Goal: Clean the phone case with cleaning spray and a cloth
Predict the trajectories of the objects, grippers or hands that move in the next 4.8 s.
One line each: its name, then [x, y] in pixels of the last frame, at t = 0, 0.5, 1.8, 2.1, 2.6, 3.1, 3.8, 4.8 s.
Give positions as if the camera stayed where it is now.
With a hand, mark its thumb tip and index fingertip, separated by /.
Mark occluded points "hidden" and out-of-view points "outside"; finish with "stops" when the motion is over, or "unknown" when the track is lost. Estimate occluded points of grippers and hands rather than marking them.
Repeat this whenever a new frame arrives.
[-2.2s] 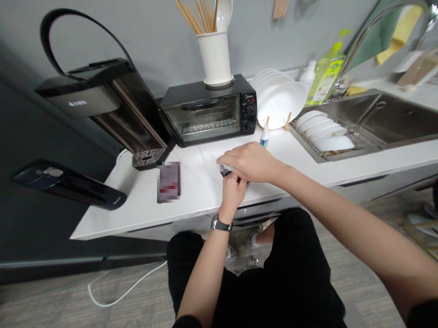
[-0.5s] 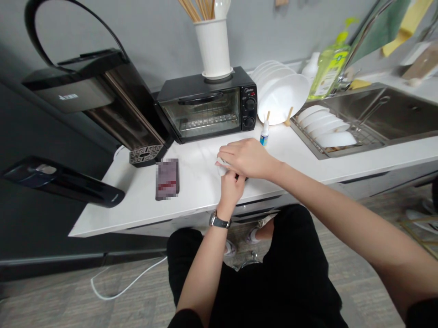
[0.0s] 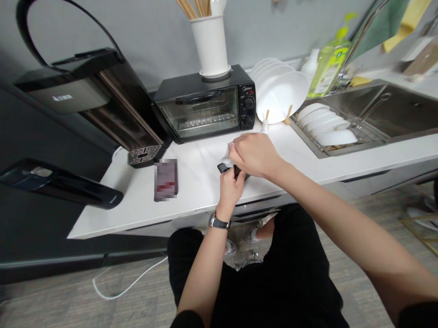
small light gray cleaning cloth: [228, 156] [227, 157] [228, 160] [227, 162] [238, 147] [231, 152] [226, 155] [239, 151]
left hand: [244, 168]/[239, 178] [243, 169]/[237, 184] [243, 169]/[242, 176] [244, 169]/[243, 176] [246, 167]/[244, 171] [244, 170]/[240, 179] [242, 172]/[242, 176] [248, 178]/[247, 181]
right hand: [231, 145]/[237, 154] [225, 155]/[229, 156] [227, 149]/[232, 155] [228, 147]/[236, 155] [247, 134]/[250, 149] [233, 142]/[238, 151] [233, 141]/[236, 152] [237, 147]/[241, 154]

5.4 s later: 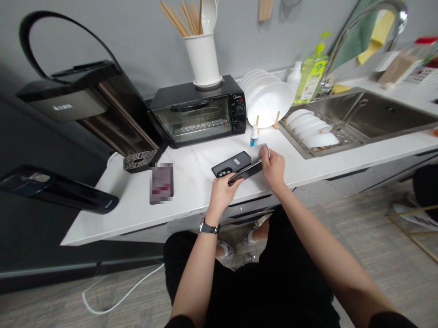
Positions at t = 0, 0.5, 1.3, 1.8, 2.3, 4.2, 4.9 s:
dark gray smartphone with white label: [247, 170] [244, 174] [247, 173] [242, 176] [255, 168] stops
small light gray cleaning cloth: [266, 152] [264, 155] [261, 160] [244, 173] [236, 172] [247, 172] [237, 168]
left hand: [243, 179]/[242, 180] [238, 181]/[241, 182] [242, 179]/[243, 177] [239, 181]/[240, 182] [232, 181]/[237, 180] stops
right hand: [264, 147]/[263, 161] [237, 172]/[235, 171] [259, 155]/[257, 166] [239, 170]/[241, 169] [220, 195]/[212, 177] [221, 185]/[217, 174] [222, 192]/[215, 177]

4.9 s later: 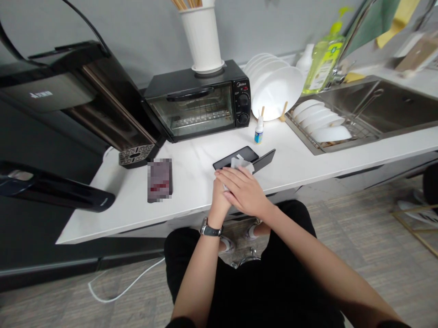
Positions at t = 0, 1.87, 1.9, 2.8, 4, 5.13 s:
dark gray smartphone with white label: [261, 163] [262, 162] [262, 162] [252, 167] [248, 169] [265, 160]
small light gray cleaning cloth: [241, 165] [246, 166] [248, 165] [266, 157] [255, 163] [237, 176]
left hand: [235, 178]/[240, 180] [236, 178]/[241, 180] [236, 179]/[241, 181] [246, 176]/[247, 173] [245, 176]/[246, 175] [238, 178]/[242, 181]
right hand: [224, 191]/[218, 174] [223, 188]/[218, 172] [225, 186]/[219, 171] [266, 152]/[262, 159] [255, 159]/[251, 159] [238, 172]/[236, 169]

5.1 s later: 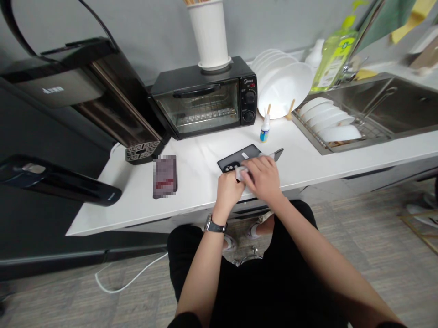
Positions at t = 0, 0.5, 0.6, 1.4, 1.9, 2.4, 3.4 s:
dark gray smartphone with white label: [270, 159] [263, 160] [267, 160] [254, 167] [251, 169] [249, 170] [245, 171]
small light gray cleaning cloth: [242, 174] [244, 163] [236, 171] [265, 155] [258, 160] [256, 162] [272, 153]
left hand: [242, 177]/[246, 179] [242, 175]/[246, 175] [243, 176]/[246, 176] [250, 174]/[250, 172] [248, 174]/[249, 173] unknown
right hand: [243, 171]/[241, 168] [226, 185]/[220, 169] [232, 184]/[228, 165] [263, 149]/[259, 158] [253, 161]/[250, 158] [232, 183]/[229, 167] [249, 168]/[240, 162]

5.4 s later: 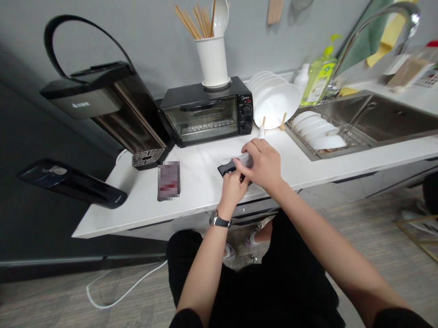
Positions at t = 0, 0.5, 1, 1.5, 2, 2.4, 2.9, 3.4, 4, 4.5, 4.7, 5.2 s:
dark gray smartphone with white label: [242, 177] [242, 178] [242, 177] [241, 176] [243, 176] [264, 156] [245, 183] [250, 177] [244, 182] stops
small light gray cleaning cloth: [242, 160] [236, 161] [229, 173] [235, 155] [238, 154] [230, 177] [246, 169] [258, 172] [256, 172] [254, 178] [263, 169] [254, 177]
right hand: [234, 160]/[236, 154] [233, 164]/[235, 161] [228, 167]/[234, 164] [233, 158]/[238, 156] [232, 160]/[240, 159] [231, 167]/[237, 168] [247, 170]/[238, 164] [260, 175]/[256, 171] [261, 181]/[254, 168] [258, 193]/[246, 179] [256, 180]/[252, 165] [252, 192]/[247, 178]

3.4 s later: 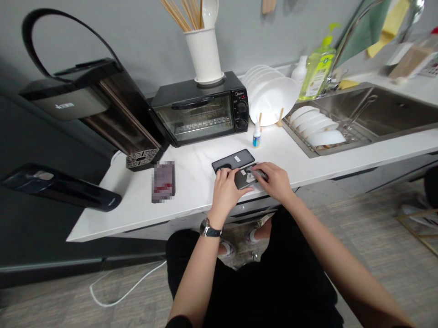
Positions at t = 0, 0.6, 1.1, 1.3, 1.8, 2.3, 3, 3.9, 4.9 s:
dark gray smartphone with white label: [246, 177] [240, 182] [237, 181] [237, 182] [237, 182] [245, 178] [239, 181] [239, 181] [247, 176]
small light gray cleaning cloth: [254, 171] [253, 172] [250, 178] [259, 168] [250, 177] [234, 183] [267, 166] [265, 168] [237, 178]
left hand: [251, 187]/[240, 170] [234, 196]/[230, 169] [234, 198]/[225, 169] [233, 198]/[227, 170] [233, 198]/[224, 170] [226, 195]/[220, 168] [234, 197]/[221, 166] [233, 196]/[221, 166] [225, 196]/[217, 166]
right hand: [256, 175]/[252, 171] [258, 181]/[250, 167] [255, 193]/[242, 179] [252, 180]/[249, 164] [248, 193]/[242, 178] [215, 212]/[218, 187] [244, 180]/[256, 160] [247, 182]/[251, 165] [215, 196]/[223, 176]

